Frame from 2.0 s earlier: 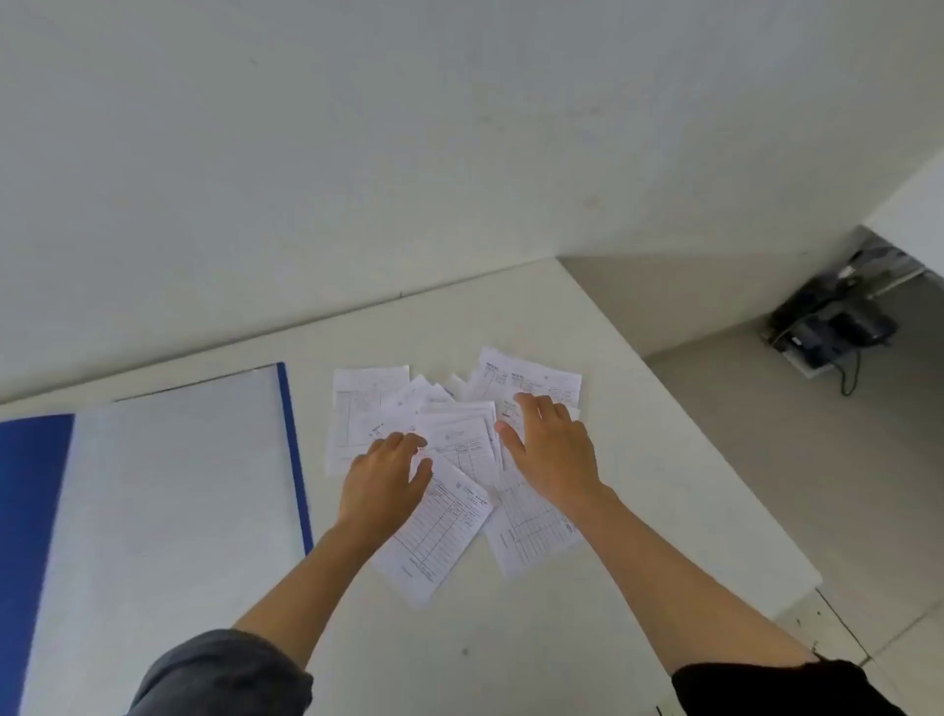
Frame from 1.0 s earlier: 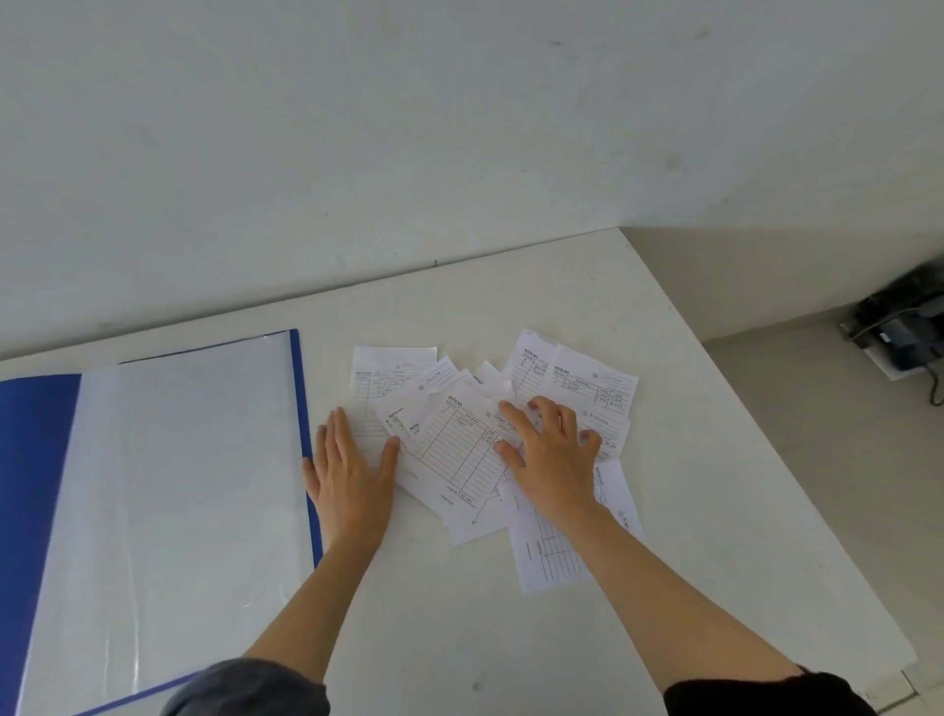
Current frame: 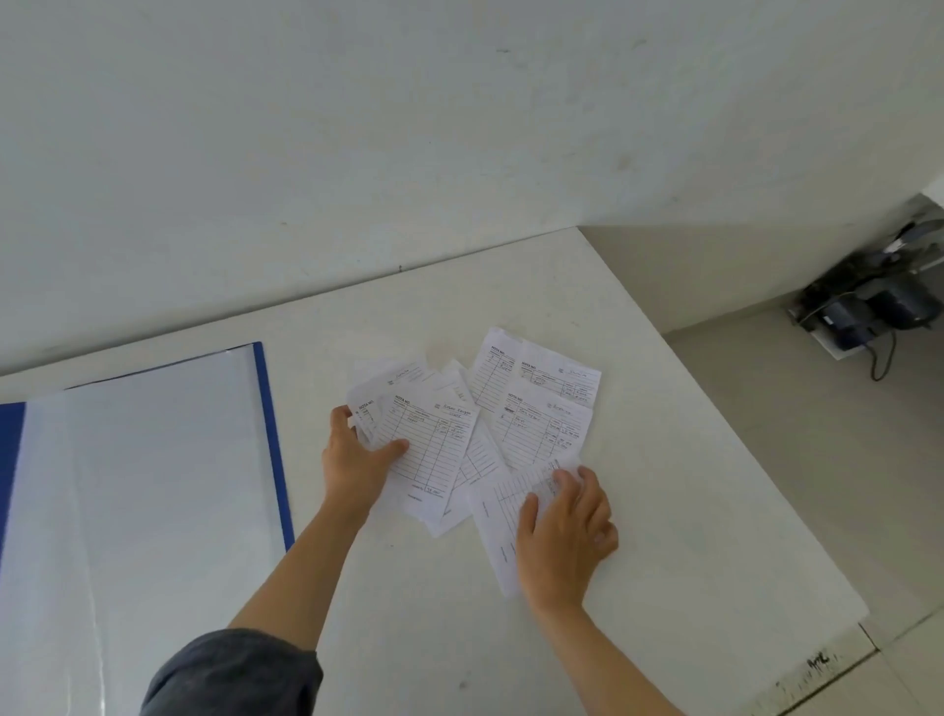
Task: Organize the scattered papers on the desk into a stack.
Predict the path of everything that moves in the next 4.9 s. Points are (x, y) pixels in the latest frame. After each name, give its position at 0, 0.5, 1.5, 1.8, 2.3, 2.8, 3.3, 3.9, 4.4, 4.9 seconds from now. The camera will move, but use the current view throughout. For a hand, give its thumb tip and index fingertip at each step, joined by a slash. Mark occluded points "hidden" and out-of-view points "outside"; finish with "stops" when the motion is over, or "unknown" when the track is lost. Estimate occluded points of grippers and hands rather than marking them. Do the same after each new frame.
white paper receipts: (475, 440) (465, 427) (463, 425) (460, 427) (469, 431) (459, 442) (436, 417) (444, 431) (449, 412) (432, 406)
left hand: (407, 439)/(365, 410) (402, 436)/(382, 411) (388, 418)/(389, 414) (411, 426)/(399, 412) (436, 436)/(395, 414) (446, 432)/(420, 401) (425, 403)/(395, 382) (420, 409)/(400, 390) (387, 407)/(391, 396) (425, 392)/(405, 369)
right hand: (523, 511)/(551, 484) (484, 433)/(476, 404) (486, 423)/(462, 405) (487, 417)/(482, 385) (525, 405)/(568, 375) (483, 420)/(511, 368) (482, 414)/(502, 383) (494, 400)/(504, 401) (511, 392)/(509, 401) (478, 400)/(473, 371)

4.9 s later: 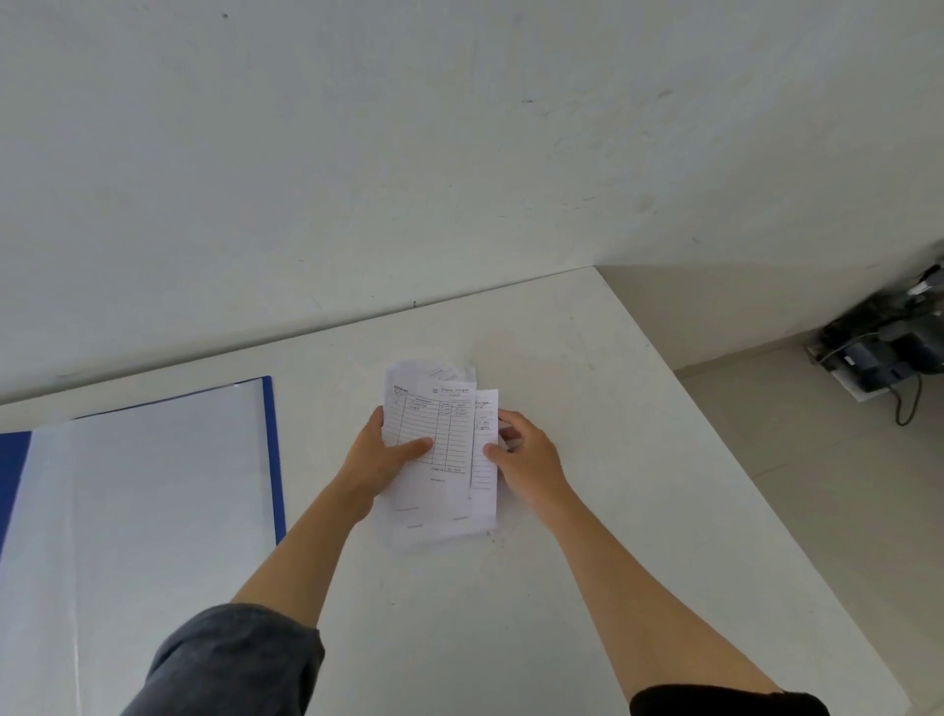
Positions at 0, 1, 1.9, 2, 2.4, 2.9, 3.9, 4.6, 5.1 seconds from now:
white paper receipts: (441, 452) (437, 414) (451, 380) (445, 351) (448, 391) (451, 387) (460, 391) (441, 432) (435, 398)
left hand: (434, 438)/(414, 411) (411, 414)/(396, 380) (412, 383)/(402, 356) (410, 359)/(402, 329) (408, 398)/(404, 360) (417, 400)/(402, 354) (421, 389)/(417, 360) (404, 382)/(361, 346) (388, 383)/(355, 357)
right hand: (488, 447)/(485, 416) (483, 410)/(481, 397) (499, 341)/(488, 267) (495, 318)/(502, 231) (498, 372)/(497, 295) (498, 371)/(504, 288) (505, 390)/(509, 357) (479, 447)/(474, 414) (485, 427)/(512, 369)

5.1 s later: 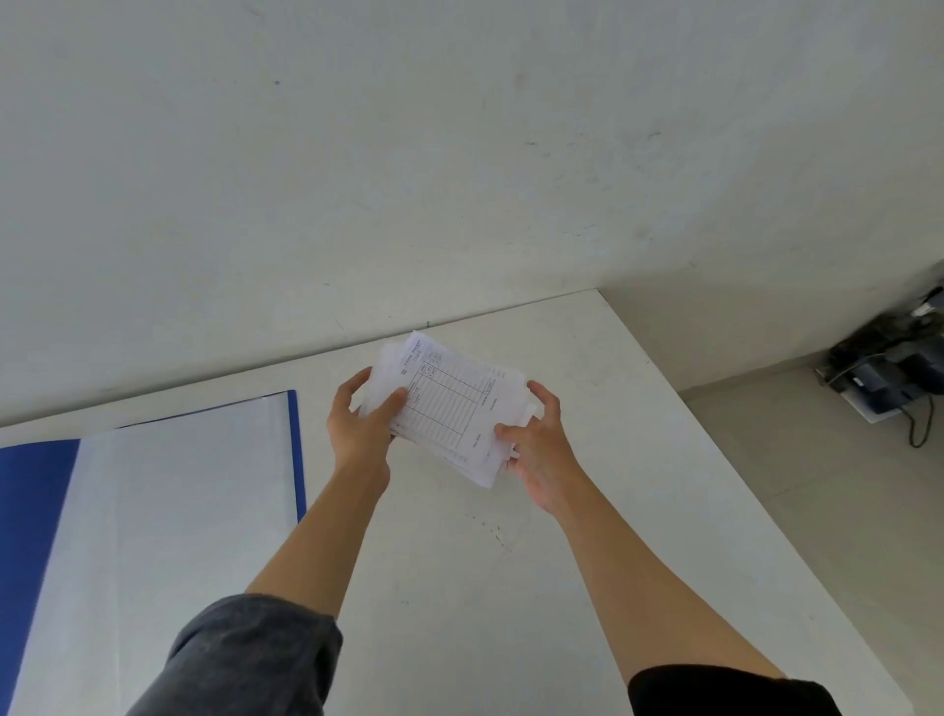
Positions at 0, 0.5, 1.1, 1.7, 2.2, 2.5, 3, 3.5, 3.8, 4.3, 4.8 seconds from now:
white paper receipts: (448, 407) (455, 426) (451, 410) (456, 412) (464, 427) (464, 390) (461, 397) (464, 396) (468, 403) (464, 406) (464, 384)
left hand: (405, 393)/(375, 370) (412, 406)/(421, 387) (417, 406)/(408, 394) (413, 408)/(416, 400) (419, 416)/(422, 403) (418, 383)/(425, 380) (423, 405)/(428, 402) (425, 404)/(429, 391) (434, 414)/(435, 409) (434, 415)/(435, 412) (429, 389)/(430, 375)
right hand: (494, 435)/(519, 382) (492, 410)/(540, 348) (484, 420)/(485, 399) (492, 366)/(497, 347) (484, 408)/(484, 344) (495, 375)/(492, 328) (498, 391)/(493, 336) (511, 393)/(497, 336) (507, 409)/(501, 350) (505, 405)/(494, 349) (502, 374)/(491, 338)

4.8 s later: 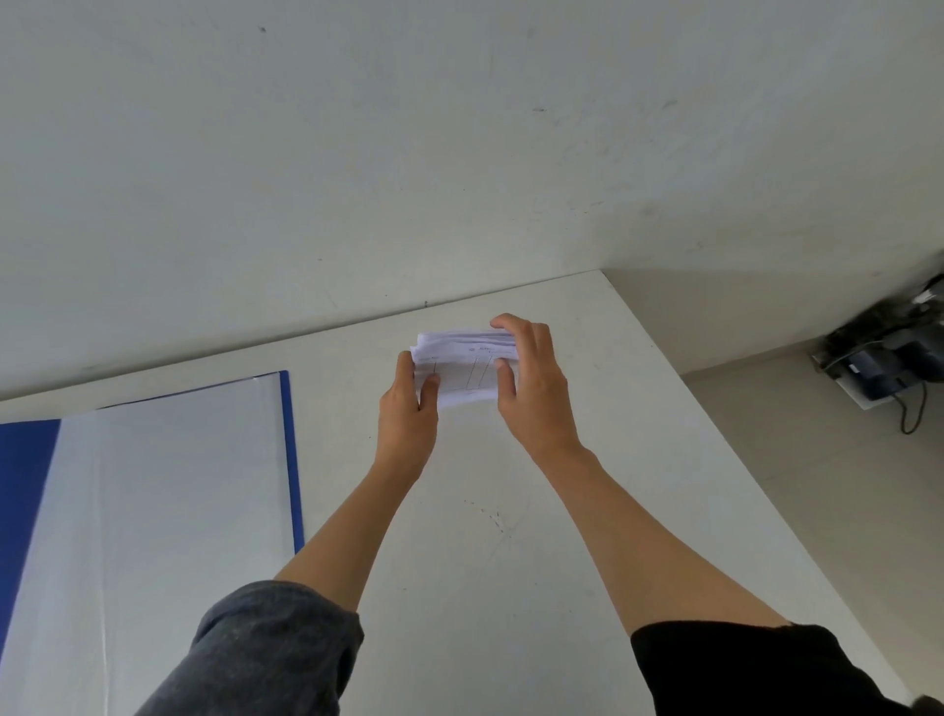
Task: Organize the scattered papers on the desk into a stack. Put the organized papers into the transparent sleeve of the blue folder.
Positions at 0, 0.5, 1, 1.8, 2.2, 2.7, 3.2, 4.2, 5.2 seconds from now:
white paper receipts: (465, 368) (458, 371) (403, 424) (164, 495) (152, 537) (230, 488) (258, 513) (312, 472) (222, 379)
left hand: (428, 372)/(429, 357) (423, 369)/(426, 373) (361, 406)/(364, 401) (99, 470)/(122, 467) (57, 512)/(92, 528) (135, 527)/(104, 479) (108, 488)/(133, 467) (168, 482)/(163, 482) (174, 473)/(181, 477)
right hand: (505, 357)/(495, 319) (499, 352)/(485, 313) (439, 377)/(428, 362) (210, 435)/(200, 388) (191, 488)/(197, 437) (274, 455)/(271, 412) (301, 478)/(298, 431) (359, 445)/(366, 408) (288, 376)/(294, 346)

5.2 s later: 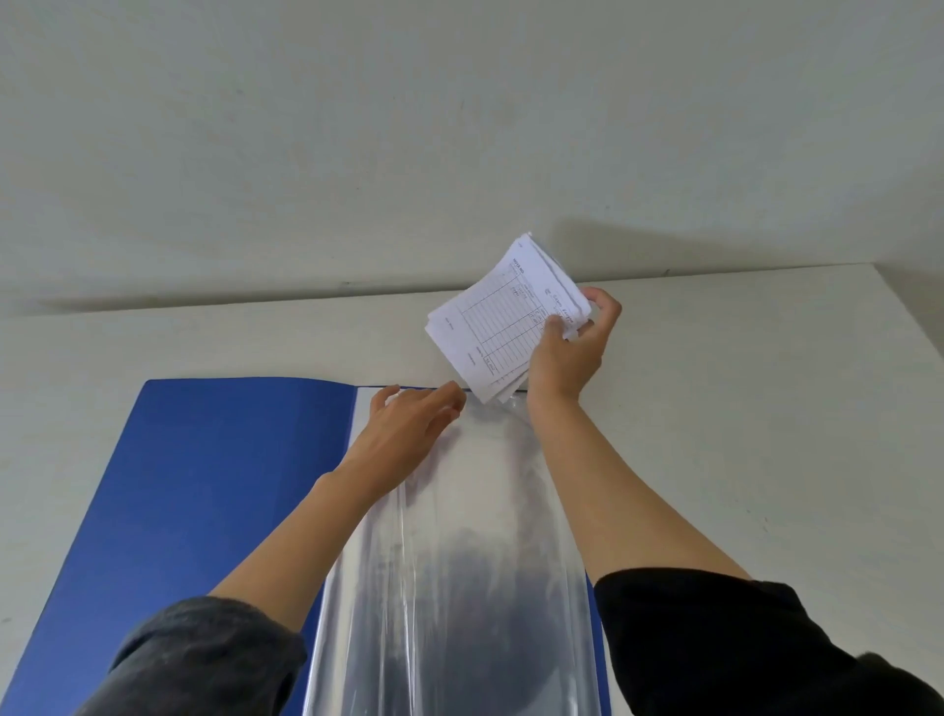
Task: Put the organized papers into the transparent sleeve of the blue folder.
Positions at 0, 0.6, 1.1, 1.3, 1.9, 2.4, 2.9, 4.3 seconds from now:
white paper receipts: (506, 319) (505, 359) (498, 390) (495, 428) (496, 452) (490, 493) (480, 536) (631, 471)
blue folder with clear sleeves: (332, 554) (332, 554) (332, 554) (332, 554) (332, 554) (332, 554) (332, 554) (375, 341)
left hand: (449, 403)/(451, 409) (448, 394)/(451, 389) (464, 379)/(461, 375) (465, 387)/(461, 382) (465, 384)/(463, 383) (467, 384)/(466, 387) (416, 392)/(416, 367) (502, 120)/(469, 61)
right hand: (565, 327)/(581, 298) (552, 340)/(558, 310) (531, 358)/(529, 325) (519, 381)/(515, 355) (515, 378)/(502, 364) (501, 415)/(495, 393) (510, 420)/(535, 374) (805, 180)/(828, 217)

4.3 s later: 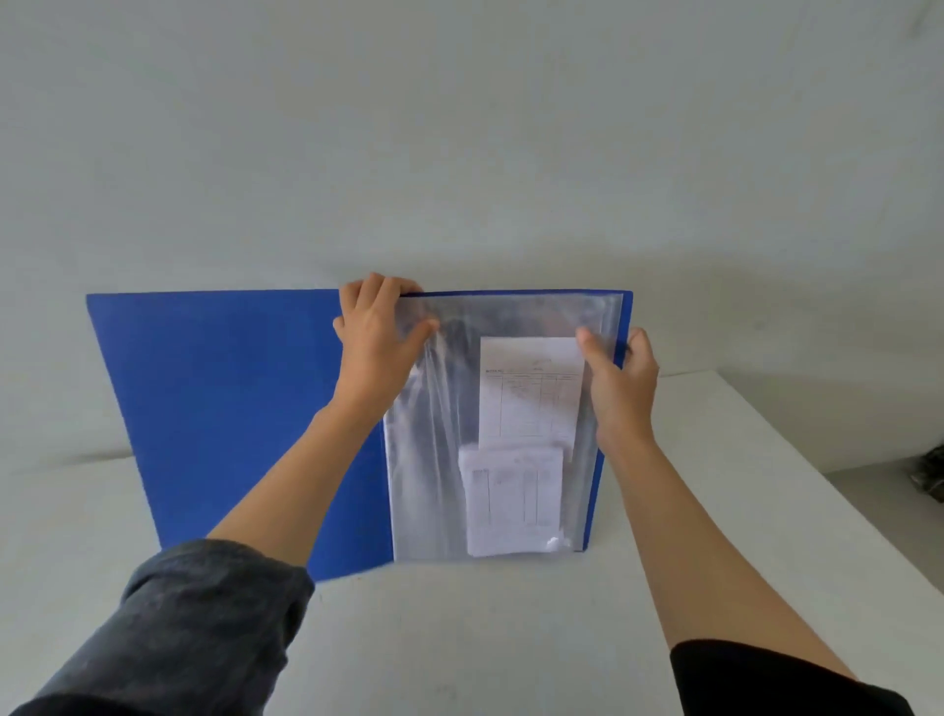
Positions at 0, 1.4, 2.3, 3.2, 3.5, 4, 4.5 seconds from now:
white paper receipts: (516, 472) (505, 431) (498, 438) (517, 436) (506, 437) (511, 438) (520, 439)
blue folder with clear sleeves: (376, 428) (389, 363) (393, 369) stops
left hand: (437, 314)/(419, 291) (468, 324)/(449, 247) (471, 303)/(458, 262) (481, 287)/(459, 262) stops
right hand: (582, 330)/(598, 345) (560, 383)/(569, 368) (554, 372)/(617, 353) (555, 309)/(566, 322) (545, 306)/(558, 324) (555, 332)/(561, 330) (559, 315)/(563, 320)

